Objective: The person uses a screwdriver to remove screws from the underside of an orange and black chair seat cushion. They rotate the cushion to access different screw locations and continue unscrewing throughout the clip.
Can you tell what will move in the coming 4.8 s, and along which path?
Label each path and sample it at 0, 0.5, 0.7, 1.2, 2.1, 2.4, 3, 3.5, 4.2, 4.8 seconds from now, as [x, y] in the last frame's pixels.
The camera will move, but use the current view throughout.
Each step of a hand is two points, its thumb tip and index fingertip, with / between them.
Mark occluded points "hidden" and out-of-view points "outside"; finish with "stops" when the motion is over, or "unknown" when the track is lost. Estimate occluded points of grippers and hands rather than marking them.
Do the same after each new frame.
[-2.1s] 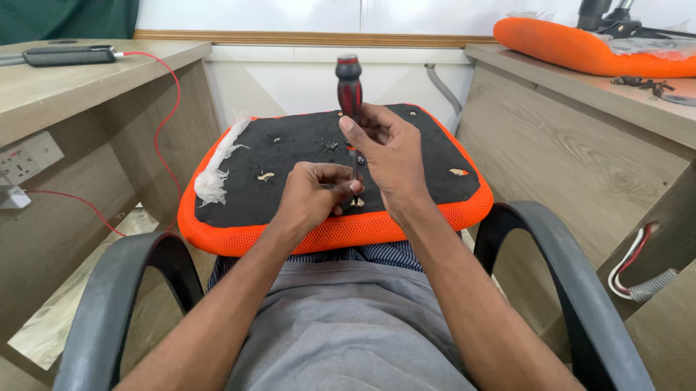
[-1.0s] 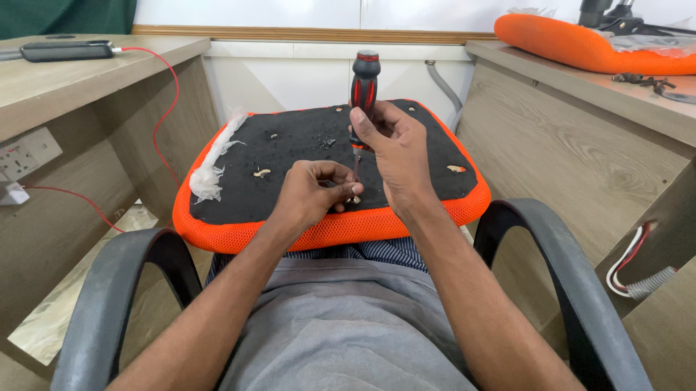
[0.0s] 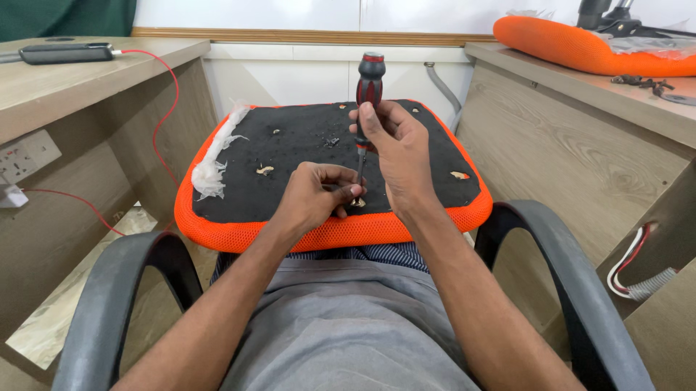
right hand: [366, 106]/[356, 107] [372, 103]/[363, 104] [360, 108]/[360, 106] [363, 109]/[357, 107] [359, 109]/[353, 110] [351, 116]/[353, 108] [353, 114]/[354, 109] [368, 105]/[358, 99] [360, 111]/[358, 107] [345, 117]/[350, 110]

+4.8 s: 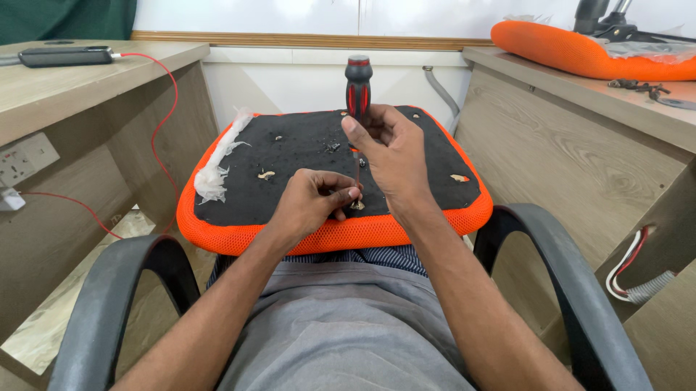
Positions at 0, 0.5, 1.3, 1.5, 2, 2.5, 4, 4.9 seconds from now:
red and black screwdriver: [358, 122] [350, 124] [360, 123] [364, 123] [361, 122] [360, 121] [345, 122] [336, 124]
right hand: [347, 121]/[351, 113] [347, 121]/[350, 116] [352, 120]/[349, 117] [369, 114]/[355, 109] [356, 113]/[347, 119] [367, 112]/[349, 114] [337, 132]/[342, 113] [339, 133]/[346, 118]

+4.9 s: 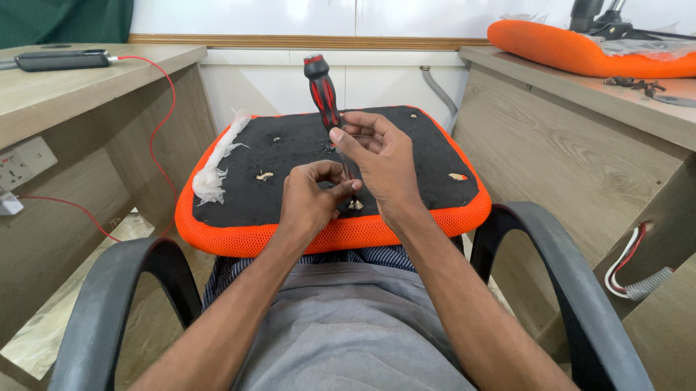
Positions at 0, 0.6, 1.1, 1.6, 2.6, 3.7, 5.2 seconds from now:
red and black screwdriver: [333, 124] [346, 122] [361, 120] [357, 117] [348, 116] [362, 115] [350, 114]
left hand: [359, 182]/[350, 186] [357, 180]/[362, 178] [361, 182]/[369, 178] [361, 183]/[356, 181] [355, 178]/[363, 179] [357, 179]/[365, 178] [361, 180]/[356, 177]
right hand: [336, 133]/[343, 118] [358, 123]/[344, 116] [345, 123]/[349, 113] [345, 125]/[348, 112] [353, 121]/[352, 103] [358, 126]/[350, 114] [346, 123]/[344, 116]

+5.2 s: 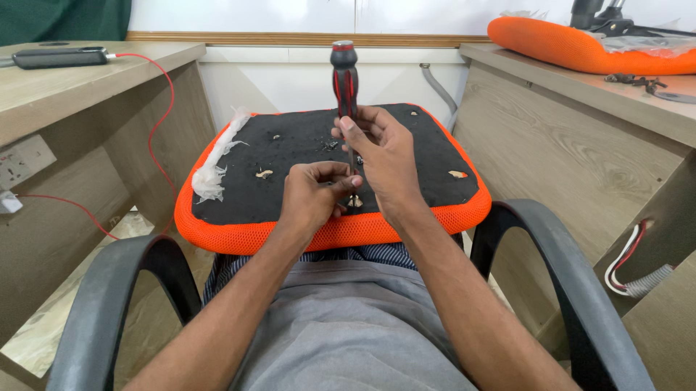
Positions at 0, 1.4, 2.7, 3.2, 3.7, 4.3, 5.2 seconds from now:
red and black screwdriver: [348, 112] [339, 114] [349, 113] [353, 112] [352, 110] [359, 111] [386, 123]
small dark screw: [353, 194] [353, 194] [354, 194] [354, 193] [354, 192] [355, 193] [347, 168]
left hand: [360, 178]/[354, 175] [357, 175]/[363, 174] [363, 176]/[359, 169] [358, 173]/[369, 172] [362, 173]/[355, 171] [364, 182]/[360, 178] [344, 158]/[346, 161]
right hand: [345, 121]/[343, 114] [354, 118]/[345, 110] [337, 124]/[355, 103] [353, 120]/[348, 99] [351, 117]/[350, 99] [348, 117]/[344, 104] [356, 125]/[368, 136]

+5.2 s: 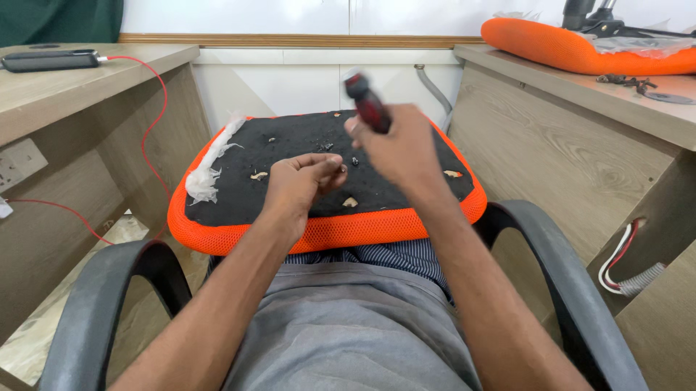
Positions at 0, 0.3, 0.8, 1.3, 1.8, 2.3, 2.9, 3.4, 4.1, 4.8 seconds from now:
red and black screwdriver: [381, 124] [358, 159] [379, 165] [454, 157] [469, 142] [460, 132] [438, 147] [506, 164] [471, 145] [450, 155]
orange and black seat cushion: [326, 175] [326, 175] [326, 175] [329, 174] [336, 169] [349, 171] [342, 181] [342, 180] [332, 177] [330, 181]
left hand: [339, 159]/[342, 162] [328, 163]/[331, 162] [328, 164]/[326, 172] [235, 169]/[227, 154] [225, 184]/[193, 188] [238, 181]/[214, 196] [236, 189]/[218, 216] [234, 179]/[225, 182] [193, 169]/[168, 181] [202, 193]/[183, 209]
right hand: [351, 126]/[363, 136] [333, 165]/[346, 161] [355, 172]/[364, 161] [441, 163]/[450, 156] [445, 147]/[457, 144] [441, 138]/[451, 133] [410, 153]/[428, 153] [478, 172]/[490, 168] [449, 151]/[466, 149] [432, 164]/[446, 155]

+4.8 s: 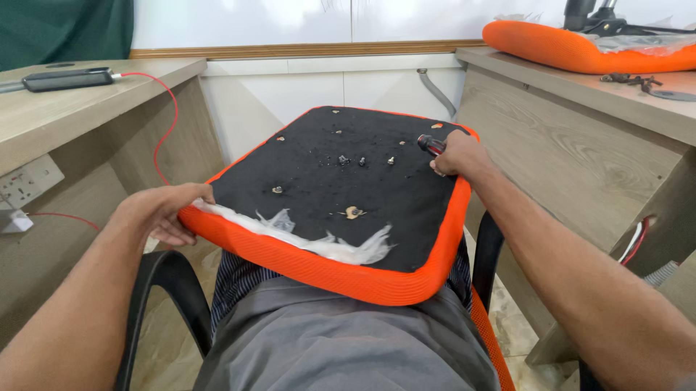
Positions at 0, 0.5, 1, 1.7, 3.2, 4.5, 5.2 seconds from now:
red and black screwdriver: [454, 159] [457, 153] [463, 164] [455, 148] [408, 130] [414, 137] [421, 131]
orange and black seat cushion: [335, 187] [335, 185] [344, 189] [344, 191] [326, 202] [323, 196] [321, 196]
left hand: [211, 202]/[193, 219] [226, 198]/[206, 209] [243, 186]/[230, 203] [233, 200]/[213, 223] [402, 274]/[383, 208] [370, 208]/[378, 184] [372, 199]/[383, 183]
right hand: [436, 167]/[450, 158] [433, 159]/[443, 151] [438, 165]/[448, 162] [436, 156]/[447, 145] [381, 89]/[402, 127] [397, 93]/[405, 134] [406, 92]/[411, 132]

